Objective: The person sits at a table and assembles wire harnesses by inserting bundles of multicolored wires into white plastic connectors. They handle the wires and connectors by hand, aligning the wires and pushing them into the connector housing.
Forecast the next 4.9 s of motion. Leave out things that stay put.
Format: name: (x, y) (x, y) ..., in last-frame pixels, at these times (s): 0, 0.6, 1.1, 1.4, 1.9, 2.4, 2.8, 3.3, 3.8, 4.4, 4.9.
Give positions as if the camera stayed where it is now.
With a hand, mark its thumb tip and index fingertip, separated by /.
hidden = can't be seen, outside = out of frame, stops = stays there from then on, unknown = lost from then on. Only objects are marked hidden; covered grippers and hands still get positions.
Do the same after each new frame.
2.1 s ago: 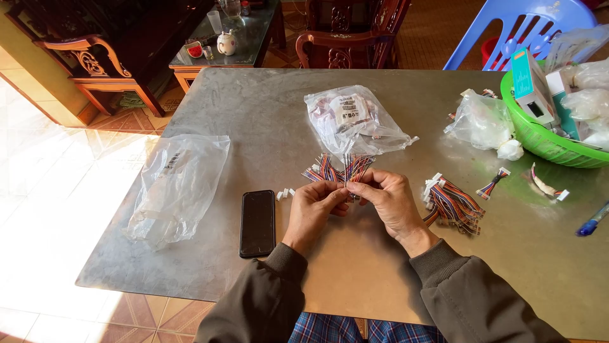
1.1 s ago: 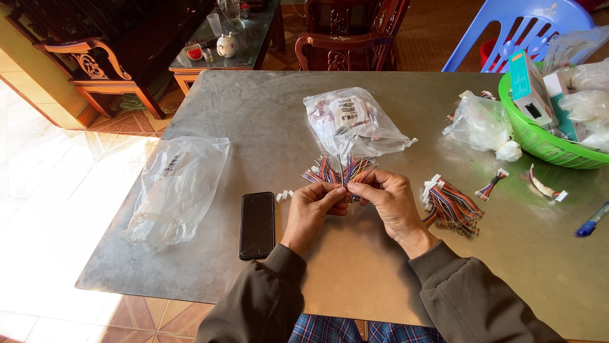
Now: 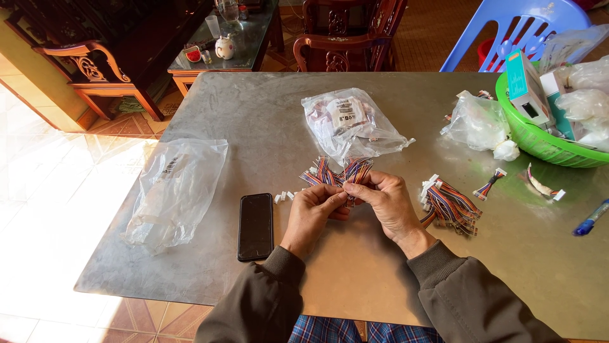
bundle of multicolored wires: (356, 172) (368, 173) (369, 173) (368, 173) (366, 172) (364, 171) (359, 171) (353, 173) stops
left hand: (347, 194)/(347, 193) (336, 195)/(337, 187) (305, 204)/(302, 194) (318, 208)/(316, 199) (329, 184)/(321, 186) (341, 190)/(339, 183) (336, 186)/(338, 180) (332, 185)/(338, 179) (337, 185)/(338, 179) (335, 183)/(337, 182) (334, 186)/(338, 170)
right hand: (345, 186)/(347, 182) (359, 170)/(359, 171) (359, 172)/(360, 172) (358, 173)/(358, 173) (357, 174)/(357, 173) (357, 176)/(358, 176) (356, 177)/(358, 177) (352, 180)/(353, 180) (347, 182)/(350, 181) (342, 181)/(343, 184) (347, 184)/(348, 182)

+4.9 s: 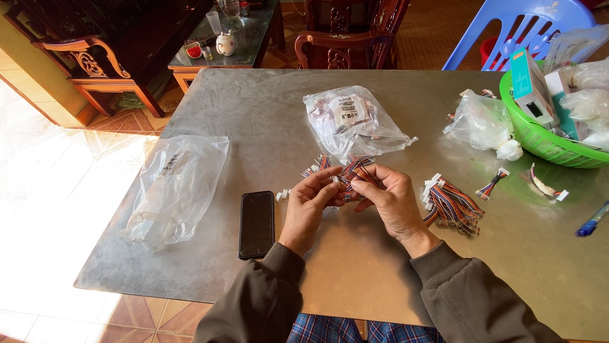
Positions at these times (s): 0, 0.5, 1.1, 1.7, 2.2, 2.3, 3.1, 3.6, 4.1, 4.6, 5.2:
left hand: (337, 184)/(341, 168) (337, 185)/(338, 167) (337, 184)/(339, 167) (339, 186)/(341, 169) (338, 187)/(339, 170) (338, 188)/(340, 172) (341, 190)/(337, 176) (339, 182)/(339, 179) (341, 184)/(342, 181) (342, 191)/(343, 172) (342, 190)/(342, 171)

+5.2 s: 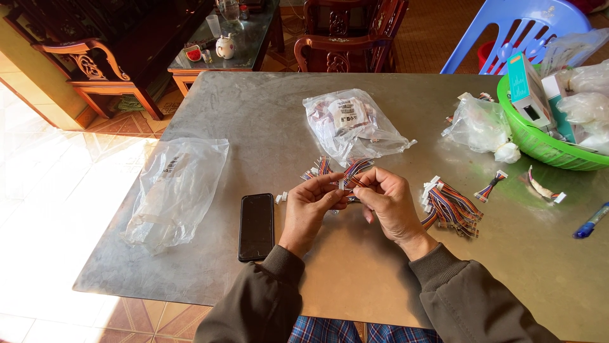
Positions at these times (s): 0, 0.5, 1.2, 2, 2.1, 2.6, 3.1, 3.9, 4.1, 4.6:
right hand: (355, 190)/(357, 190) (353, 189)/(354, 189) (352, 186)/(353, 187) (348, 186)/(350, 184) (348, 185)/(350, 184) (351, 184)/(352, 182) (350, 184)/(351, 184) (348, 185)/(350, 184) (347, 185)/(350, 186) (346, 188)/(345, 188)

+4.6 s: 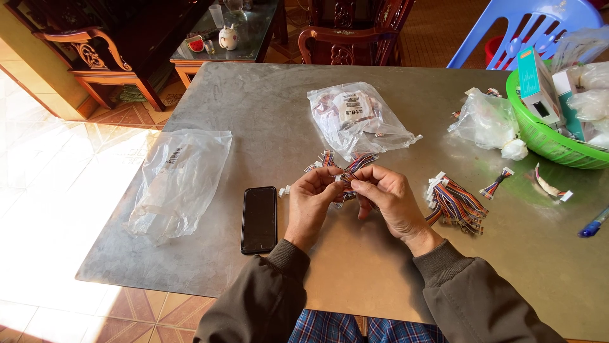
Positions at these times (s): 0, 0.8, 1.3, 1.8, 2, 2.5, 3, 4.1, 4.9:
right hand: (351, 182)/(350, 182) (354, 181)/(352, 182) (355, 182)/(355, 181) (363, 181)/(364, 181) (364, 183)/(364, 184) (362, 184)/(363, 186) (362, 182)/(362, 185) (361, 182)/(361, 183) (355, 181)/(358, 181)

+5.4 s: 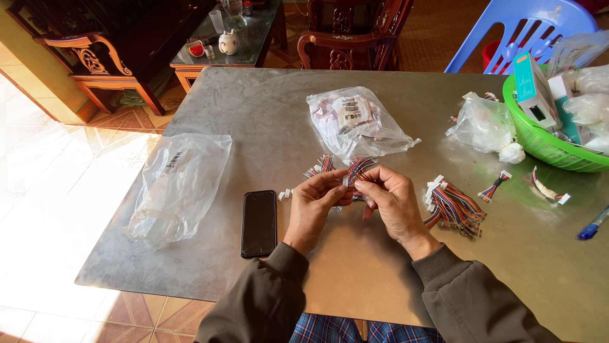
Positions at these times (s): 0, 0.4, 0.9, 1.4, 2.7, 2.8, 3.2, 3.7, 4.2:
left hand: (345, 188)/(345, 170) (345, 189)/(345, 170) (344, 189)/(344, 172) (343, 185)/(340, 174) (347, 183)/(347, 182) (347, 184)/(347, 182) (349, 188)/(347, 178) (348, 191)/(348, 175) (348, 191)/(348, 173)

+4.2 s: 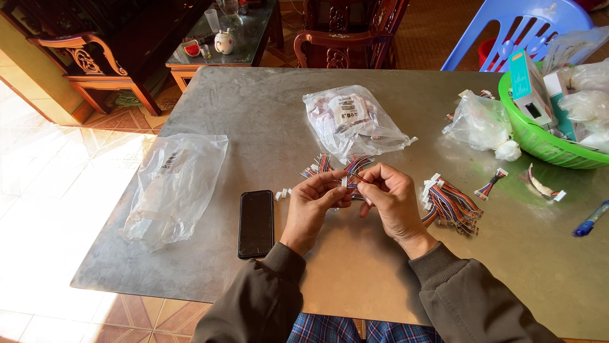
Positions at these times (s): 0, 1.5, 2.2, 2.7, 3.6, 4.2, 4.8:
right hand: (359, 186)/(362, 188) (351, 184)/(354, 185) (352, 182)/(353, 186) (347, 185)/(349, 188) (349, 187)/(348, 188) (350, 186)/(351, 185) (360, 185)/(360, 185)

